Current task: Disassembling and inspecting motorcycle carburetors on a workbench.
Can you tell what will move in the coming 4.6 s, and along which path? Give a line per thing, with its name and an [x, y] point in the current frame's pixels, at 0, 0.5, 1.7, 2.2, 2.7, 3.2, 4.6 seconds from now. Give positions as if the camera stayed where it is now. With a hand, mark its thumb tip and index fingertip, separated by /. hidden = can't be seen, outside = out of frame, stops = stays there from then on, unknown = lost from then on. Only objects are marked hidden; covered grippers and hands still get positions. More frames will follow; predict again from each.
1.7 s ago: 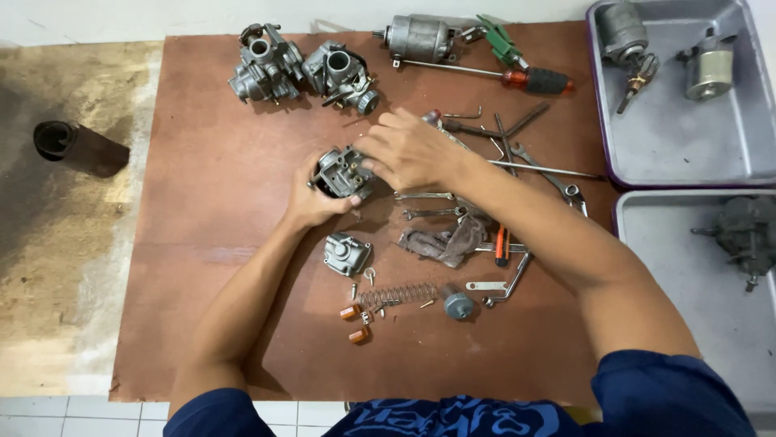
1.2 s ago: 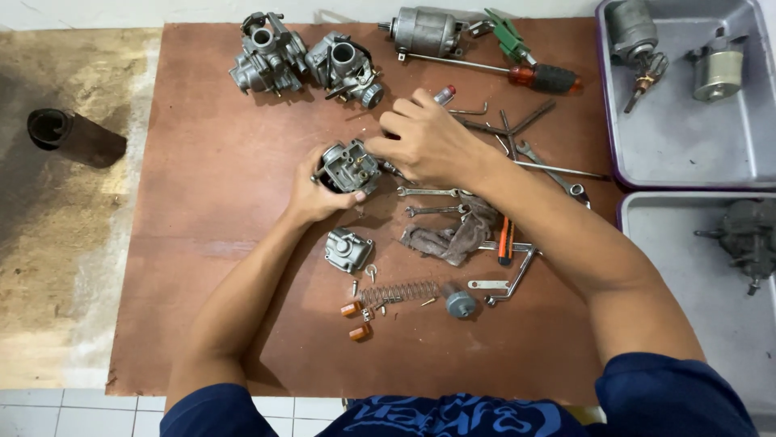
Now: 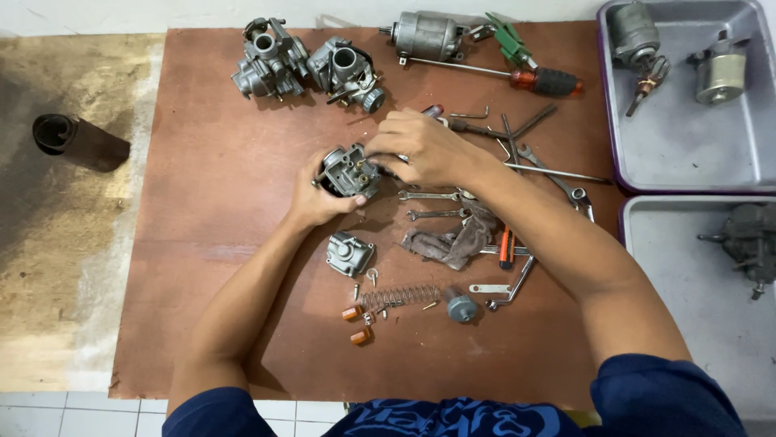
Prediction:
clear and red tester screwdriver: [426, 115] [428, 113] [434, 131] [446, 121] [457, 112] hidden hidden
right hand: [370, 158]/[373, 154] [369, 158]/[372, 153] [366, 158]/[366, 159] [373, 156]/[367, 154] [392, 150]/[393, 141] [382, 154]/[374, 142] [420, 184]/[407, 179]

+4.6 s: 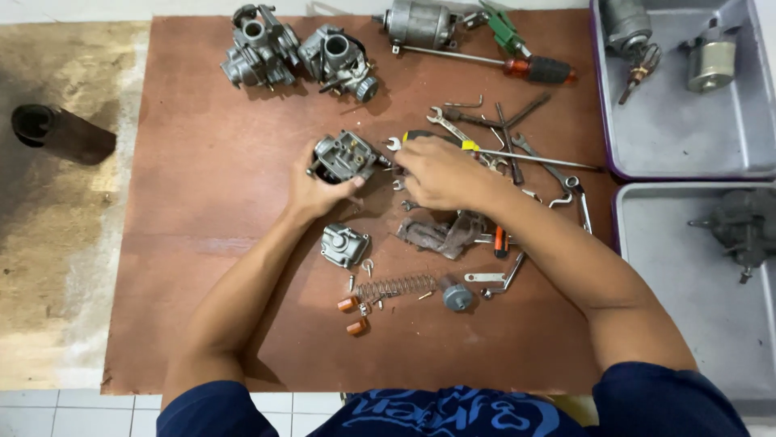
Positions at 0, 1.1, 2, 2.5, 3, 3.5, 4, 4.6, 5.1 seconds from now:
open gray carburetor body: [346, 158] [352, 175] [354, 189] [351, 190] [352, 187] [353, 198] [355, 199] [359, 211] [359, 212]
long coil spring: [395, 288] [383, 300] [399, 281] [408, 269] stops
small thin brass jet: [426, 295] [426, 295] [426, 295] [411, 250] [397, 207] [383, 166] [372, 168] [370, 178] [368, 190]
left hand: [367, 184]/[335, 141] [371, 194]/[350, 160] [371, 207]/[351, 174] [368, 210]/[350, 174] [369, 214]/[344, 170] [370, 224]/[345, 176] [369, 228]/[345, 178] [372, 239]/[354, 181] [370, 240]/[355, 180]
right hand: [413, 173]/[400, 168] [409, 304]/[405, 288] [411, 280]/[399, 275] [417, 311]/[425, 307] [424, 323]/[429, 318] [399, 171]/[387, 165] [383, 177]/[378, 165] [387, 187]/[373, 177] [387, 194]/[373, 187]

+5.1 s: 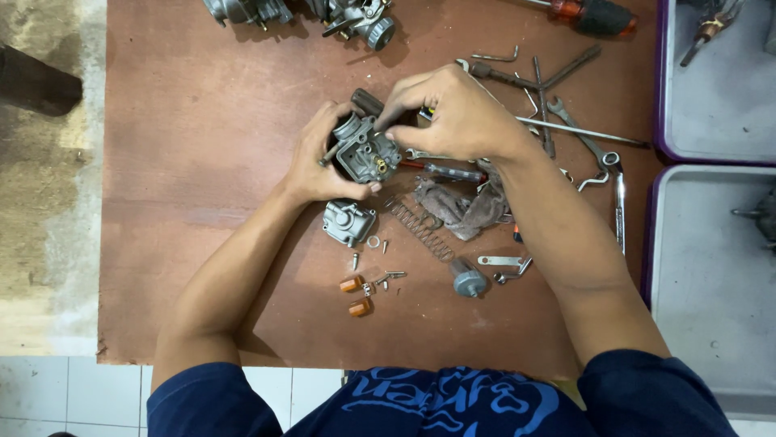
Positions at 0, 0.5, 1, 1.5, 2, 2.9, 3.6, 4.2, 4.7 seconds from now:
small thin brass jet: [377, 134] hidden hidden hidden [394, 99] hidden hidden [402, 108] [395, 103]
right hand: [400, 136]/[383, 126] [397, 147]/[379, 137] [399, 147]/[381, 138] [401, 149]/[381, 142] [399, 117]/[395, 79] [395, 119]/[405, 108] [396, 122]/[399, 108] [389, 155]/[386, 105] [386, 151]/[384, 118]

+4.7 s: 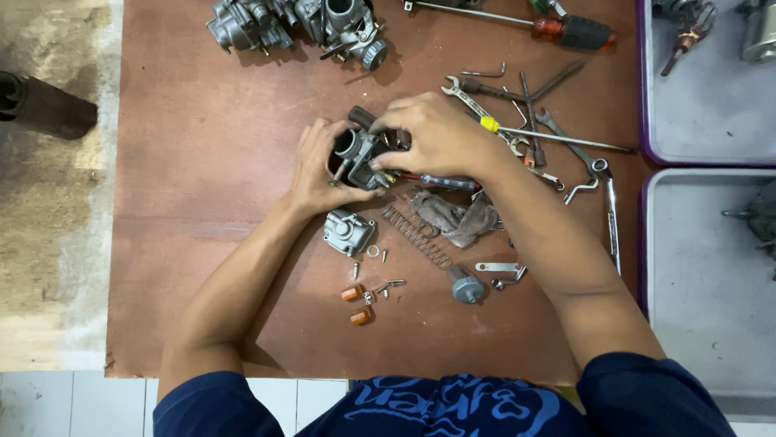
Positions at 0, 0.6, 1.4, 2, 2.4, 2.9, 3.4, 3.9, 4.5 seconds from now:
open gray carburetor body: [360, 160] [292, 131] [302, 139] [319, 135] [328, 131] [328, 135] [332, 142] [338, 145] [342, 153]
small thin brass jet: [386, 121] [378, 115] [351, 125] [355, 124] [361, 117] [364, 125] [364, 132] [367, 135] [371, 140]
left hand: [381, 187]/[355, 122] [243, 131]/[302, 97] [256, 130]/[318, 119] [279, 115]/[342, 116] [276, 119]/[333, 123] [305, 145]/[331, 112] [300, 135]/[331, 108] [310, 134]/[336, 113] [303, 134]/[339, 119]
right hand: [380, 166]/[377, 135] [386, 126]/[366, 104] [342, 172]/[338, 114] [348, 150]/[342, 113] [359, 138]/[355, 103] [365, 154]/[354, 113] [372, 160]/[352, 121] [377, 162]/[359, 125] [376, 171]/[360, 133]

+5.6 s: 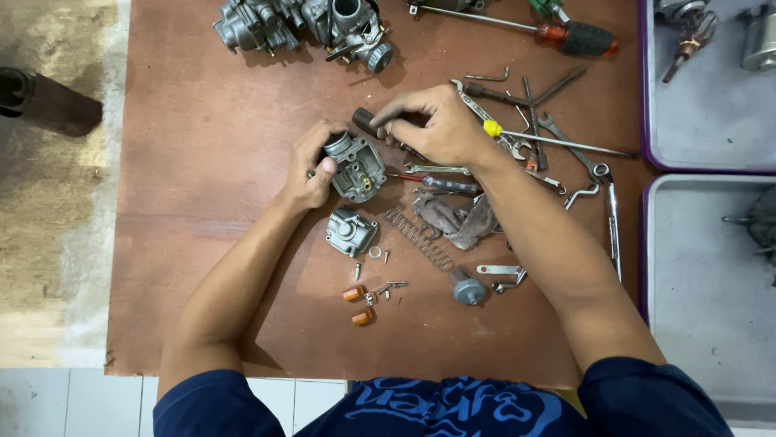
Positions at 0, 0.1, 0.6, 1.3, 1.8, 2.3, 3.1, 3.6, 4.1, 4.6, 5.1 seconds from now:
open gray carburetor body: [355, 168] [355, 167] [354, 158] [362, 149] [364, 148] [371, 147] [375, 145] [373, 146] [368, 146] [377, 155] [379, 177]
left hand: [331, 165]/[351, 131] [331, 163]/[349, 132] [326, 156]/[348, 123] [337, 167]/[352, 117] [330, 161]/[353, 114] [298, 151]/[344, 121] [329, 173]/[354, 131] [353, 186]/[356, 141] [356, 160]/[346, 145] [353, 173]/[357, 147] [360, 191]/[357, 174]
right hand: [394, 126]/[377, 124] [392, 135]/[378, 128] [377, 149]/[375, 140] [385, 134]/[385, 134] [389, 132]/[386, 132] [389, 126]/[385, 129] [384, 123]/[383, 125] [386, 127]/[384, 127] [384, 125]/[382, 123] [399, 137]/[398, 138] [399, 153]/[405, 146]

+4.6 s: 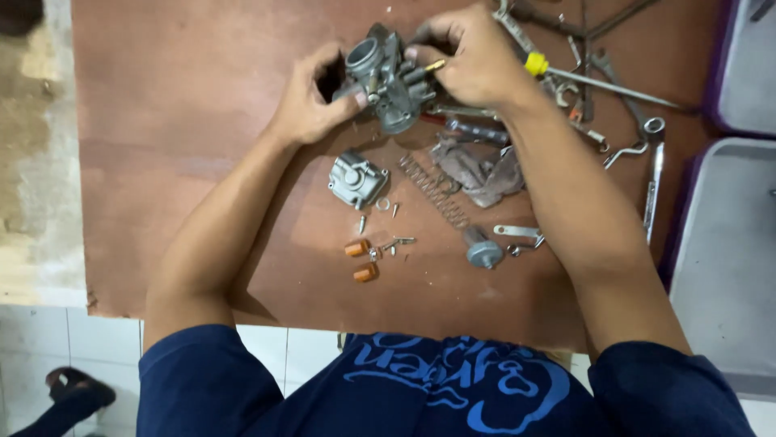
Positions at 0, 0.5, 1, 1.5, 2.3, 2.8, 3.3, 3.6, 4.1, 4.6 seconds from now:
open gray carburetor body: [388, 80] [390, 109] [388, 120] [387, 120] [389, 124] [387, 125] [387, 125] [383, 124] [378, 130] [379, 134]
left hand: [360, 101]/[364, 69] [367, 125]/[364, 103] [366, 135]/[364, 113] [365, 129]/[370, 104] [367, 133]/[373, 106] [366, 133]/[366, 112] [363, 133]/[367, 109] [363, 131]/[366, 109] [363, 130]/[355, 120] [363, 135]/[352, 123]
right hand: [415, 59]/[414, 60] [415, 80]/[421, 71] [410, 94]/[413, 86] [410, 93]/[410, 91] [412, 96]/[408, 92] [412, 99]/[407, 96] [410, 101]/[404, 96] [409, 101]/[401, 97] [426, 75]/[417, 78] [426, 78]/[408, 85]

